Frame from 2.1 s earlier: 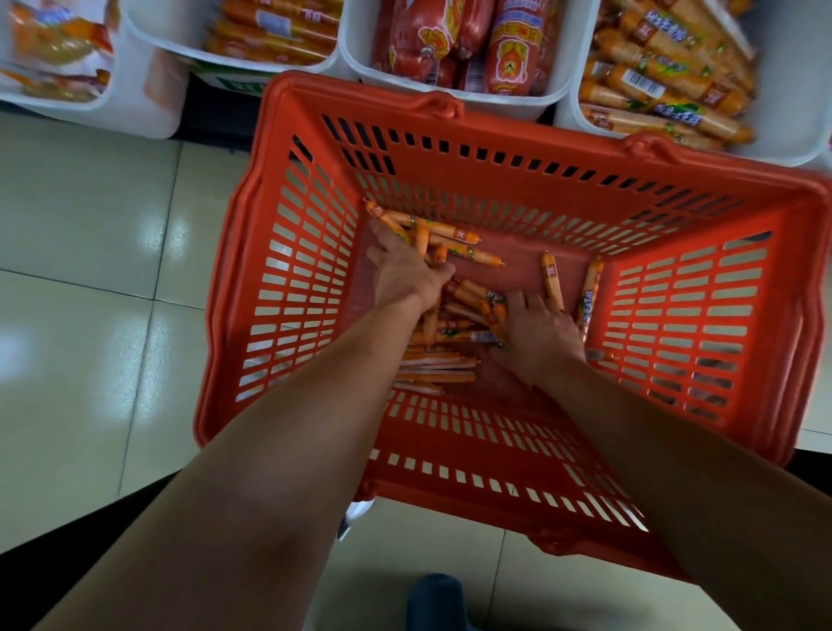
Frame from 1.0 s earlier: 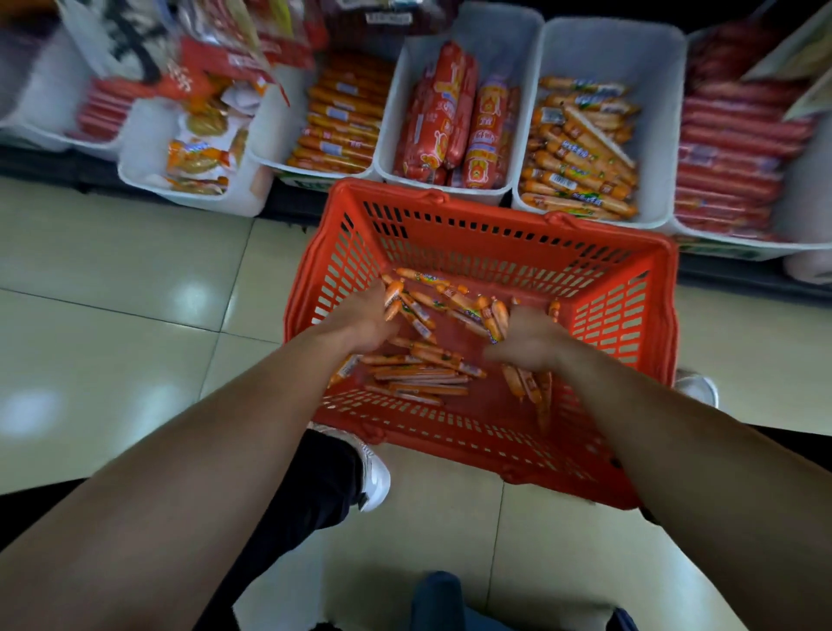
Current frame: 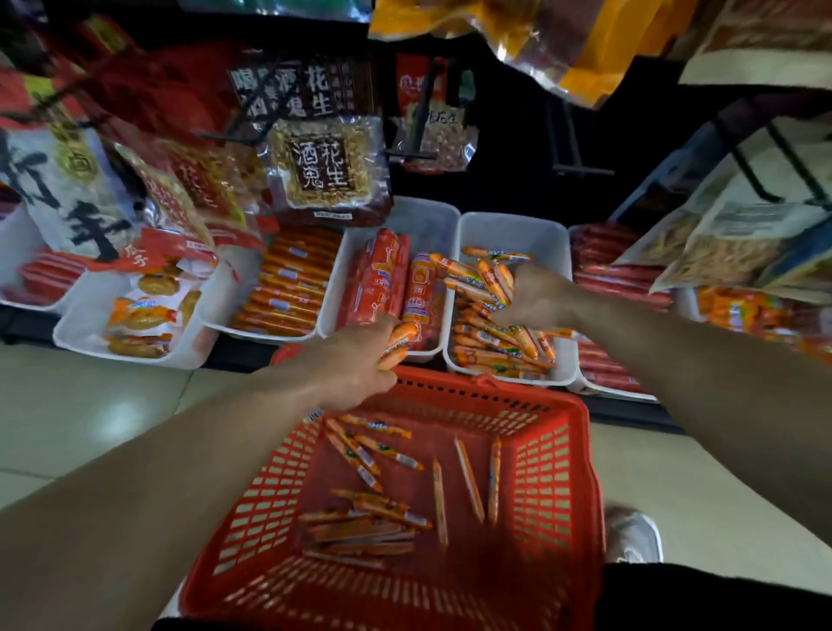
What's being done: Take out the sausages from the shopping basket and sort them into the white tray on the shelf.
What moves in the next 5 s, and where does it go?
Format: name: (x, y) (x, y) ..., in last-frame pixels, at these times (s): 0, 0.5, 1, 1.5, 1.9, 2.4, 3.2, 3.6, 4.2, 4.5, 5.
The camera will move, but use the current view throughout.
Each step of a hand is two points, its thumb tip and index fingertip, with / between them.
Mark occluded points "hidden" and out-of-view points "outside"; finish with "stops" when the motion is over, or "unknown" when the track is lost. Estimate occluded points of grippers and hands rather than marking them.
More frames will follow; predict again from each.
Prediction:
bunch of orange sausage sticks: (502, 297) (499, 323) (489, 314) (488, 282) (489, 322) (499, 323) hidden hidden hidden hidden hidden
bunch of orange sausage sticks: (367, 367) (385, 381) (368, 380) (375, 379) (377, 372) (412, 353) (506, 339) stops
bunch of orange sausage sticks: hidden hidden hidden hidden hidden hidden hidden hidden (451, 474) (411, 502) (410, 519)
bunch of orange sausage sticks: (364, 446) (364, 446) (364, 446) (364, 446) (364, 446) (364, 446) (364, 446) (364, 446) (367, 451) (360, 469) (341, 494)
left hand: (396, 372)/(397, 324) (412, 384)/(418, 329) (404, 382)/(407, 331) (407, 384)/(413, 336) (407, 375)/(411, 329) (438, 364)/(446, 323) (447, 402)/(448, 359) (367, 547)/(364, 503) (365, 496)/(375, 411) (366, 495)/(373, 431) (330, 558)/(350, 458)
right hand: (487, 323)/(512, 318) (508, 363)/(507, 316) (464, 323)/(474, 288) (465, 277)/(468, 260) (492, 339)/(480, 297) (552, 329)/(535, 328) (580, 375)/(576, 374) (494, 512)/(486, 495) (411, 508)/(468, 450) (380, 545)/(412, 475) (369, 594)/(387, 487)

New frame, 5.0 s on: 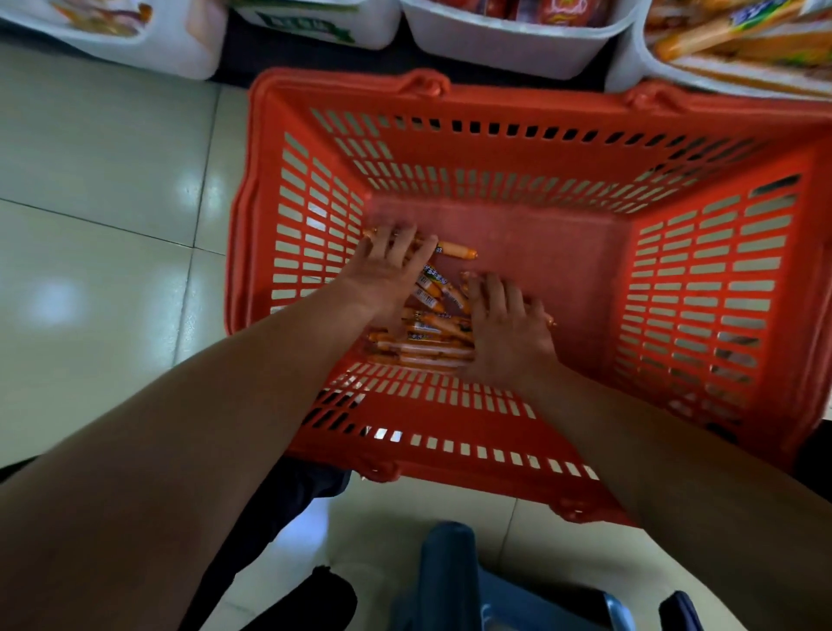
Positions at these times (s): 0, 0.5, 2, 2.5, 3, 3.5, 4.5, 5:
bunch of orange sausage sticks: (501, 310) (510, 275) (551, 293) (536, 294) (556, 299) (600, 247) outside outside
bunch of orange sausage sticks: (416, 273) (422, 276) (434, 277) (440, 282) (446, 300) (438, 262) outside outside
left hand: (404, 338)/(428, 231) (422, 349)/(433, 239) (447, 299)/(431, 247) (458, 320)/(441, 256) (463, 324)/(447, 275) (455, 294)/(442, 243) outside (595, 26)/outside
right hand: (447, 376)/(474, 271) (478, 318)/(509, 232) (540, 298)/(574, 265) (516, 308)/(551, 275) (531, 306)/(551, 290) (563, 268)/(591, 244) outside outside

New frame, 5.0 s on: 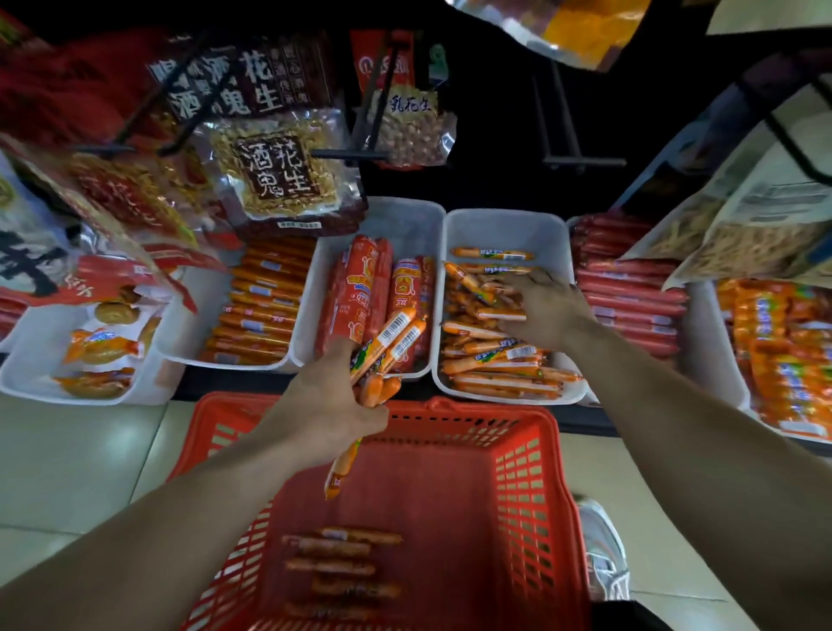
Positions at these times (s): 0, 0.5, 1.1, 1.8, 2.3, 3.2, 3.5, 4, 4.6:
bunch of orange sausage sticks: (368, 384) (492, 287) (505, 289) (504, 284) (512, 288) (499, 296) (499, 296) hidden hidden
left hand: (387, 410)/(375, 366) (496, 308)/(490, 259) (527, 320)/(499, 260) (522, 283)/(513, 263) (568, 311)/(562, 272) (491, 251)/(497, 238) (485, 284)/(491, 267) (342, 463)/(343, 439) (323, 612)/(310, 540)
right hand: (501, 327)/(508, 275) (571, 342)/(585, 324) (571, 335)/(574, 334) (571, 333)/(573, 334) (572, 334)/(574, 337) (570, 334)/(574, 337) (573, 336)/(581, 337) (510, 400)/(520, 349) outside/(377, 529)

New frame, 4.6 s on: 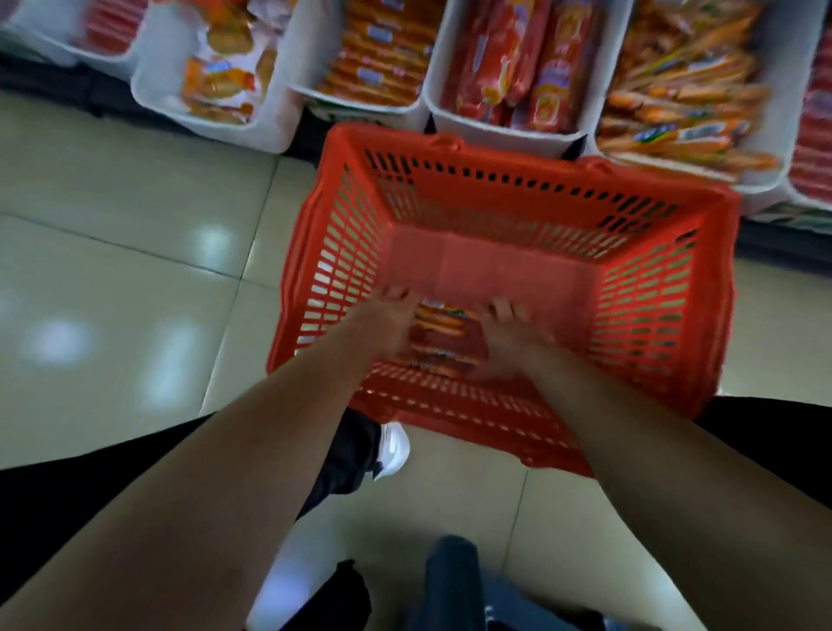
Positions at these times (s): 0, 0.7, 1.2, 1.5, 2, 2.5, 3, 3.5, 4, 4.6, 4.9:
bunch of orange sausage sticks: (438, 338) (422, 330) (451, 320) (553, 233) (756, 33) outside outside (719, 10) (725, 8) (714, 14) outside
left hand: (429, 351)/(415, 301) (404, 348)/(411, 285) (421, 336)/(427, 276) (477, 272)/(477, 199) (613, 100)/(614, 10) (647, 81)/outside (669, 90)/(682, 43) (630, 49)/(640, 19) (624, 59)/(635, 24) (628, 59)/(639, 14) (628, 54)/(641, 13)
right hand: (465, 379)/(477, 306) (436, 358)/(438, 311) (479, 348)/(479, 326) (596, 278)/(600, 245) (785, 104)/(797, 50) (783, 64)/(820, 14) (709, 39)/outside (719, 51)/(713, 26) (660, 85)/outside (681, 18)/outside (668, 94)/(682, 32)

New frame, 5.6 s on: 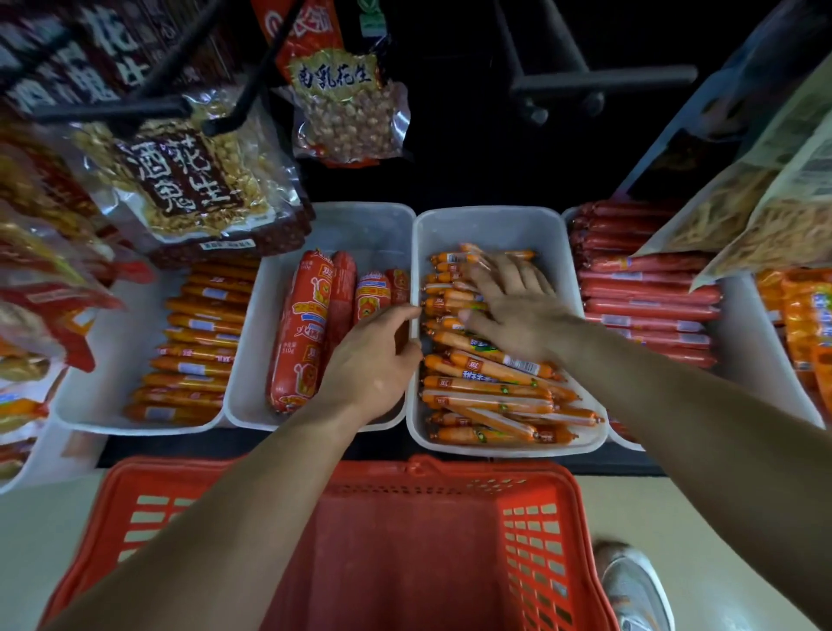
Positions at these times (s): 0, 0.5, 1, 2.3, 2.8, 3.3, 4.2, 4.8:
left hand: (418, 335)/(420, 301) (417, 339)/(420, 305) (477, 301)/(459, 263) (492, 265)/(474, 256) (477, 294)/(468, 291) (494, 292)/(472, 282) (482, 314)/(481, 268) (494, 299)/(497, 244)
right hand: (462, 311)/(471, 263) (461, 306)/(480, 263) (499, 299)/(492, 272) (502, 315)/(503, 266) (505, 316)/(507, 271) (505, 314)/(504, 262) (505, 337)/(499, 285) (516, 302)/(513, 255)

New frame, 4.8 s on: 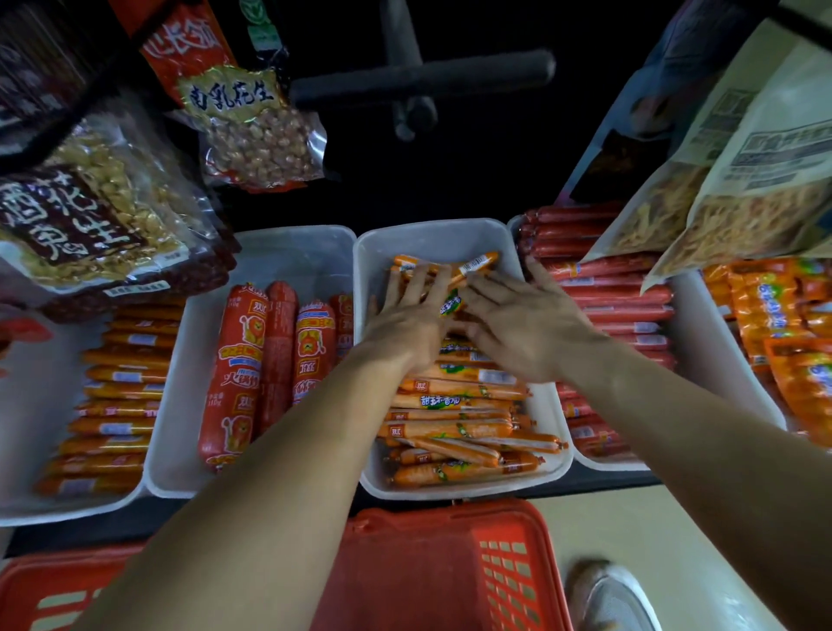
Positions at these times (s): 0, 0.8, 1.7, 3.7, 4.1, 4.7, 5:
handful of orange sausage sticks: hidden hidden (475, 438) (467, 436) (450, 360) (429, 262) (424, 267)
left hand: (446, 317)/(443, 260) (451, 327)/(446, 285) (439, 327)/(426, 284) (335, 401)/(338, 363) (329, 397)/(333, 362) (327, 377)/(331, 343) (348, 347)/(351, 316)
right hand: (466, 321)/(460, 271) (487, 354)/(472, 315) (471, 320)/(455, 263) (439, 462)/(447, 412) unknown

